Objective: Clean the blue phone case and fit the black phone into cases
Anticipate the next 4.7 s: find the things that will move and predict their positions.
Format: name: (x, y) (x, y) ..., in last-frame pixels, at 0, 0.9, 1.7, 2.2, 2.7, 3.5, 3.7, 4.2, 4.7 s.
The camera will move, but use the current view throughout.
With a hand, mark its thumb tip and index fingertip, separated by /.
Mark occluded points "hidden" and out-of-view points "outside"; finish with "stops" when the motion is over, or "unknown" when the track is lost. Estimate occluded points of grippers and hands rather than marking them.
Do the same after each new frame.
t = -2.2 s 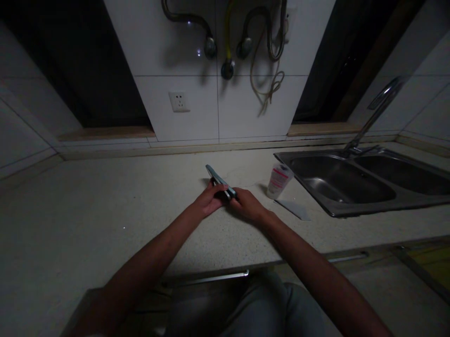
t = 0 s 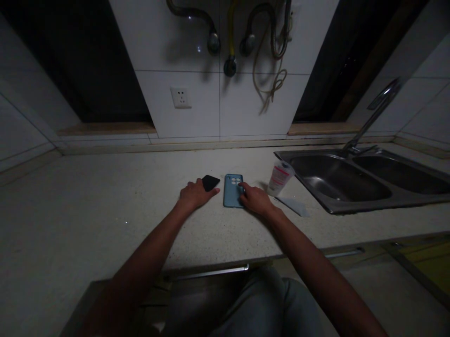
white tissue wipe: (293, 206) (293, 206) (293, 206) (293, 206) (273, 206) (242, 194) (234, 191) (234, 201) (225, 193)
left hand: (219, 188)/(201, 184) (217, 184)/(199, 186) (251, 230)/(245, 231) (252, 227)/(247, 228) (252, 227)/(247, 229) (252, 206)/(247, 192) (245, 198)/(243, 193) (249, 204)/(246, 186) (225, 184)/(233, 181)
right hand: (242, 195)/(240, 184) (239, 200)/(234, 188) (240, 196)/(245, 205) (289, 197)/(290, 197) (283, 206)/(283, 209) (255, 194)/(253, 195) (249, 192)/(250, 194) (252, 200)/(256, 201) (287, 185)/(291, 190)

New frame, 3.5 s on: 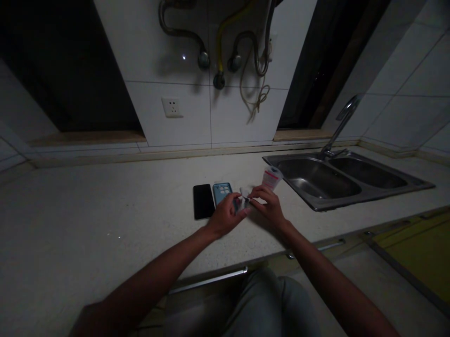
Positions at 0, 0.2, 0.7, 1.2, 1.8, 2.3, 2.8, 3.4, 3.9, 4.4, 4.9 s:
white and pink tube: (271, 180) (271, 180) (271, 180) (271, 180) (270, 181) (267, 183) (257, 191) (256, 195) (256, 196) (254, 196) (267, 186)
white tissue wipe: (243, 198) (236, 196) (240, 204) (227, 198) (228, 198) (229, 208) (234, 211) (240, 214) (242, 219) (241, 219) (240, 215)
left hand: (247, 209)/(241, 196) (241, 202)/(238, 198) (245, 208)/(240, 191) (221, 190)/(228, 187) (223, 189)/(231, 185) (233, 195)/(226, 194) unknown
right hand: (250, 197)/(247, 199) (244, 196)/(244, 198) (248, 204)/(251, 205) (277, 188)/(281, 192) (262, 188)/(270, 181) (262, 187)/(263, 183) (254, 199)/(253, 188) (256, 198)/(253, 186) (255, 199)/(252, 189) (253, 200)/(250, 191) (270, 185)/(265, 182)

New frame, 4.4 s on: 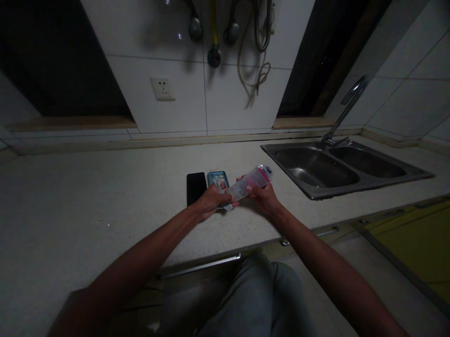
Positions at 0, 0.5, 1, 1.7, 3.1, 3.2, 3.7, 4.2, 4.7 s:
white and pink tube: (249, 183) (262, 174) (265, 173) (263, 175) (264, 176) (264, 176) (256, 184) stops
white tissue wipe: (226, 204) (224, 200) (224, 195) (225, 196) (223, 194) (222, 195) (230, 204) stops
left hand: (237, 201)/(227, 189) (235, 193)/(226, 187) (222, 200)/(227, 181) (230, 197)/(228, 183) (224, 182)/(226, 181) (225, 183)/(227, 182) (229, 191)/(236, 190) (233, 191)/(243, 193) (229, 187)/(244, 192)
right hand: (247, 188)/(244, 179) (266, 172)/(261, 170) (263, 172)/(266, 170) (260, 175)/(261, 171) (260, 175)/(259, 172) (259, 176)/(259, 173) (248, 184)/(250, 178) (245, 187)/(246, 182) (250, 185)/(249, 181)

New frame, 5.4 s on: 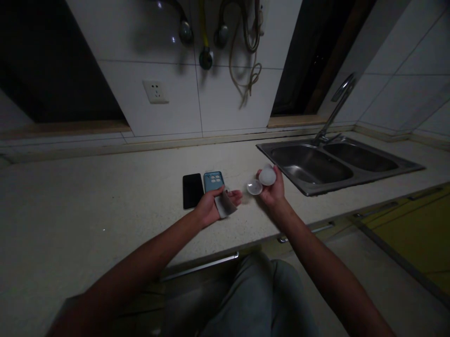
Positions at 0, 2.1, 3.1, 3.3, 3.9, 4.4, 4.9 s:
blue phone case: (214, 183) (214, 183) (208, 185) (209, 187) (210, 181) (206, 183) (213, 192)
white and pink tube: (266, 177) (260, 167) stops
white tissue wipe: (226, 203) (213, 184) (229, 180) (230, 183) (227, 177) (224, 179) (208, 170)
left hand: (225, 188)/(232, 187) (203, 171)/(217, 170) (212, 188)/(208, 181) (206, 188)/(207, 180) (212, 187)/(215, 180) (205, 175)/(216, 175) (209, 177)/(224, 180)
right hand: (272, 164)/(269, 166) (234, 175)/(238, 164) (226, 163)/(228, 169) (223, 167)/(227, 172) (227, 163)/(230, 165) (224, 164)/(227, 169) (212, 183)/(211, 183)

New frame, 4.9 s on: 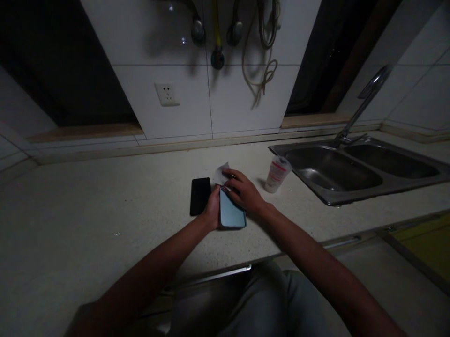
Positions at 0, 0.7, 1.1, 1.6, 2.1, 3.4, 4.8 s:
blue phone case: (231, 207) (225, 199) (227, 198) (231, 199) (233, 204) (231, 200) (232, 207)
white tissue wipe: (221, 176) (217, 196) (223, 212) (238, 205) (231, 181) (235, 207) (226, 201)
right hand: (225, 189)/(223, 189) (223, 210)/(216, 208) (233, 230)/(226, 229) (247, 217)/(240, 219) (236, 185)/(233, 186) (240, 213)/(234, 212) (232, 208)/(224, 206)

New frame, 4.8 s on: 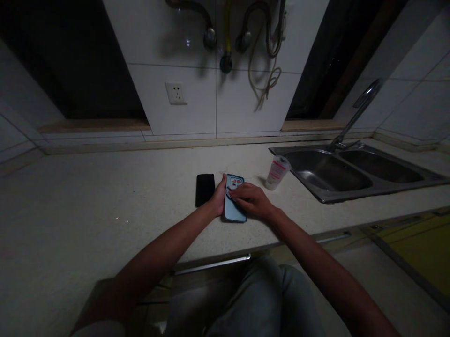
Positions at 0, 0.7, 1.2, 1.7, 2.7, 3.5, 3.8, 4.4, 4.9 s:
white tissue wipe: (230, 194) (237, 212) (236, 182) (228, 183) (255, 190) (251, 191) (245, 180) (231, 179) (227, 213)
left hand: (227, 174)/(243, 181) (224, 174)/(241, 183) (228, 174)/(242, 181) (223, 174)/(238, 181) (228, 171)/(237, 181) (238, 188)/(243, 182) (234, 179)/(243, 181) (224, 174)/(241, 178) (220, 173)/(237, 175)
right hand: (235, 200)/(228, 198) (244, 220)/(246, 223) (241, 185)/(241, 187) (227, 185)/(223, 186) (254, 173)/(251, 174) (249, 177)/(249, 178) (248, 180)/(250, 170) (233, 197)/(226, 184) (233, 229)/(224, 223)

